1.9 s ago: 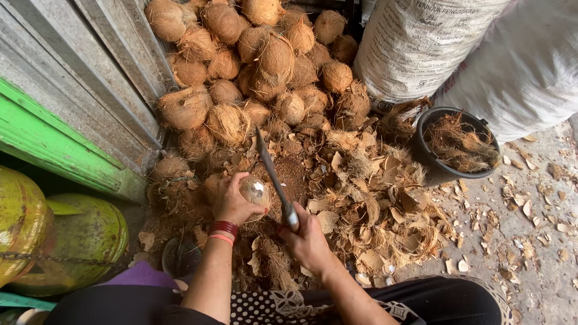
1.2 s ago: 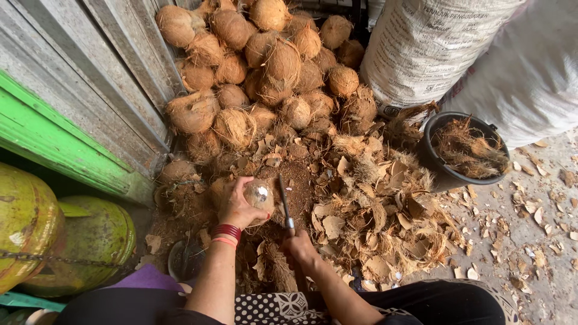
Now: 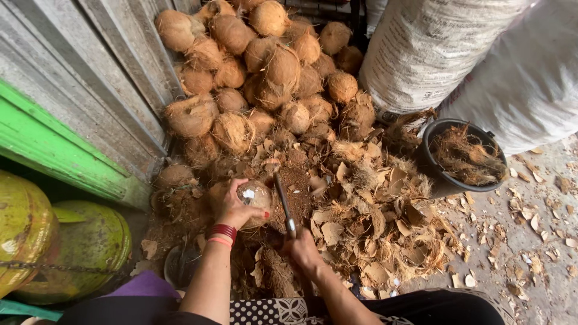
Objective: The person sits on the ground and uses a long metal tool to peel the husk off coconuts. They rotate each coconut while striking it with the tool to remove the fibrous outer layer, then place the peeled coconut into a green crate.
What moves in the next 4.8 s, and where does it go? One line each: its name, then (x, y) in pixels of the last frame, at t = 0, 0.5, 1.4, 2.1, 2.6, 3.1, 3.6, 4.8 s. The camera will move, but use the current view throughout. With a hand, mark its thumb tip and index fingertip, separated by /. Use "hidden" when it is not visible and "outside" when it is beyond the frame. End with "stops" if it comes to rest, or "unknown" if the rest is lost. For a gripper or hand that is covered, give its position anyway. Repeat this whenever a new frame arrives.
long metal machete: (288, 217) (280, 210) (286, 205) (288, 199) (290, 217) (290, 219) (280, 215) (283, 215)
left hand: (266, 216)/(245, 181) (264, 217)/(238, 181) (265, 219)/(253, 176) (267, 218)/(254, 182) (267, 224)/(241, 181) (255, 227)/(231, 183) (257, 226)/(230, 183) (267, 211)/(236, 179)

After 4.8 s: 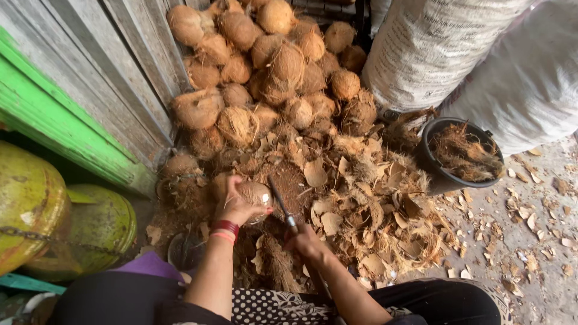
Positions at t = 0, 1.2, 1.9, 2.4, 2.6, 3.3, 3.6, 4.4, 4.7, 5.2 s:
brown peeled coconut with white patches: (254, 199) (253, 198) (256, 200) (257, 201) (257, 198) (252, 203) (257, 206) (259, 205) (266, 205) (263, 201)
long metal machete: (287, 215) (287, 217) (287, 209) (289, 208) (283, 210) (274, 215) (285, 222) (280, 209) (289, 217) (300, 219)
left hand: (272, 210)/(244, 179) (262, 218)/(246, 180) (267, 216)/(247, 182) (266, 213)/(247, 182) (265, 215)/(249, 185) (264, 221)/(240, 188) (268, 225)/(246, 188) (265, 224)/(252, 184) (271, 226)/(259, 180) (268, 219)/(251, 182)
right hand: (290, 245)/(289, 240) (290, 240)/(286, 240) (285, 241)/(284, 238) (292, 239)/(288, 229) (288, 235)/(283, 230) (281, 239)/(275, 235) (286, 246)/(282, 245) (282, 238)/(281, 235) (289, 238)/(284, 236) (297, 246)/(297, 246)

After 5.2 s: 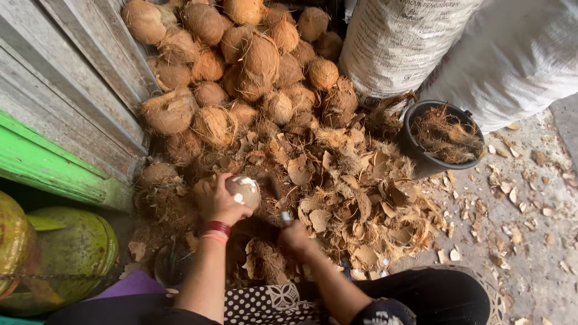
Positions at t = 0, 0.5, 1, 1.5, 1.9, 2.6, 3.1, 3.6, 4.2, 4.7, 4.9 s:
brown peeled coconut with white patches: (242, 194) (236, 197) (237, 201) (238, 197) (236, 195) (233, 198) (240, 193) (233, 201) (247, 190) (227, 199) (228, 198)
long metal machete: (284, 209) (265, 201) (261, 203) (256, 212) (275, 209) (277, 212) (270, 209) (270, 205) (274, 203) (281, 210) (275, 204)
left hand: (249, 212)/(228, 175) (248, 211)/(218, 181) (246, 211)/(221, 187) (254, 207)/(229, 178) (246, 215)/(221, 185) (249, 215)/(224, 181) (245, 215)/(232, 177) (247, 222)/(231, 176) (251, 209)/(242, 171) (239, 201)/(208, 177) (245, 208)/(208, 191)
right hand: (282, 237)/(281, 237) (267, 232)/(269, 228) (268, 237)/(265, 233) (266, 239)/(261, 238) (276, 231)/(272, 235) (278, 238)/(276, 241) (270, 223)/(265, 225) (271, 235)/(273, 229) (273, 234)/(276, 231) (281, 230)/(281, 230) (272, 231)/(275, 230)

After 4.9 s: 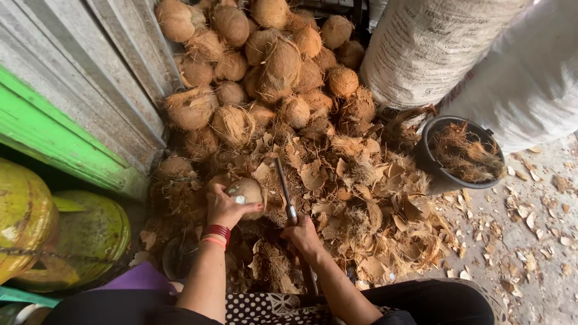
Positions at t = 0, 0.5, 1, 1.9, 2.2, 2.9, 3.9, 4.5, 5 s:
brown peeled coconut with white patches: (244, 197) (256, 194) (250, 199) (252, 195) (253, 197) (254, 199) (253, 196) (256, 197) (249, 194)
long metal machete: (289, 206) (279, 201) (280, 201) (286, 213) (279, 207) (295, 212) (298, 210) (274, 209) (294, 207)
left hand: (260, 207)/(225, 188) (266, 214)/(248, 181) (263, 211)/(239, 179) (267, 211)/(242, 177) (268, 212)/(252, 173) (267, 209)/(245, 181) (257, 218)/(247, 177) (261, 213)/(251, 173) (264, 209)/(239, 177)

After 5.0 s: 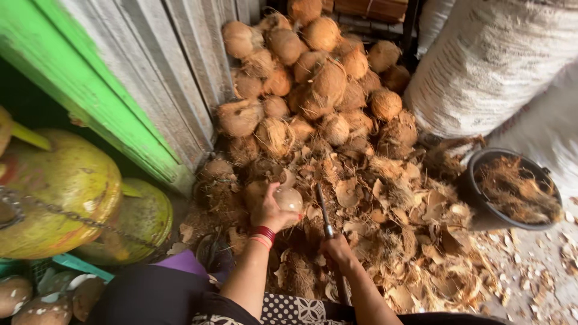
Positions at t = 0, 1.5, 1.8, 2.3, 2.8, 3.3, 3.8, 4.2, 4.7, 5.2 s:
brown peeled coconut with white patches: (286, 204) (296, 206) (301, 209) (300, 208) (307, 206) (283, 212) (301, 210) (298, 209) (290, 201) (297, 208)
long metal machete: (326, 223) (321, 218) (324, 229) (323, 219) (357, 213) (335, 229) (324, 236) (328, 224) (328, 233) (318, 223)
left hand: (298, 220)/(279, 186) (309, 224)/(290, 188) (310, 229)/(296, 188) (313, 230)/(297, 189) (315, 227)/(303, 188) (299, 222)/(269, 196) (307, 232)/(299, 189) (304, 230)/(299, 190) (303, 222)/(282, 188) (298, 229)/(297, 191)
right hand: (322, 249)/(324, 251) (319, 249)/(321, 244) (315, 253)/(314, 247) (314, 250)/(315, 247) (334, 243)/(341, 241) (325, 251)/(325, 250) (320, 257)/(318, 242) (320, 255)/(324, 250) (319, 259)/(320, 262) (317, 249)/(316, 245)

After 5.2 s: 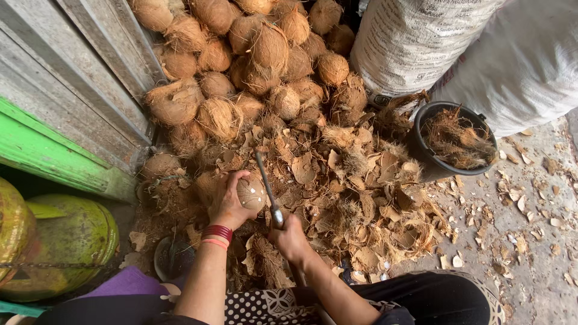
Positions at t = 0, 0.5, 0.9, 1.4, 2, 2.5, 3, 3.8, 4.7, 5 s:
brown peeled coconut with white patches: (249, 194) (240, 201) (248, 188) (237, 192) (231, 193) (238, 190) (207, 172) outside hidden hidden
long metal machete: (274, 206) (280, 217) (262, 200) (283, 200) (277, 203) (276, 202) (271, 201) (312, 198) (308, 170) (309, 166)
left hand: (254, 215)/(246, 175) (248, 219)/(231, 181) (262, 204)/(247, 170) (242, 212)/(239, 174) (243, 209)/(226, 174) (251, 210)/(227, 176) (188, 171)/(206, 167) outside (224, 142)/(233, 130) (266, 153)/(251, 133)
right hand: (277, 233)/(275, 229) (278, 241)/(279, 242) (270, 229)/(269, 225) (278, 228)/(282, 226) (275, 230)/(277, 228) (268, 231)/(271, 229) (270, 230)/(272, 227) (302, 222)/(304, 220) (338, 189)/(324, 166) (329, 181)/(321, 163)

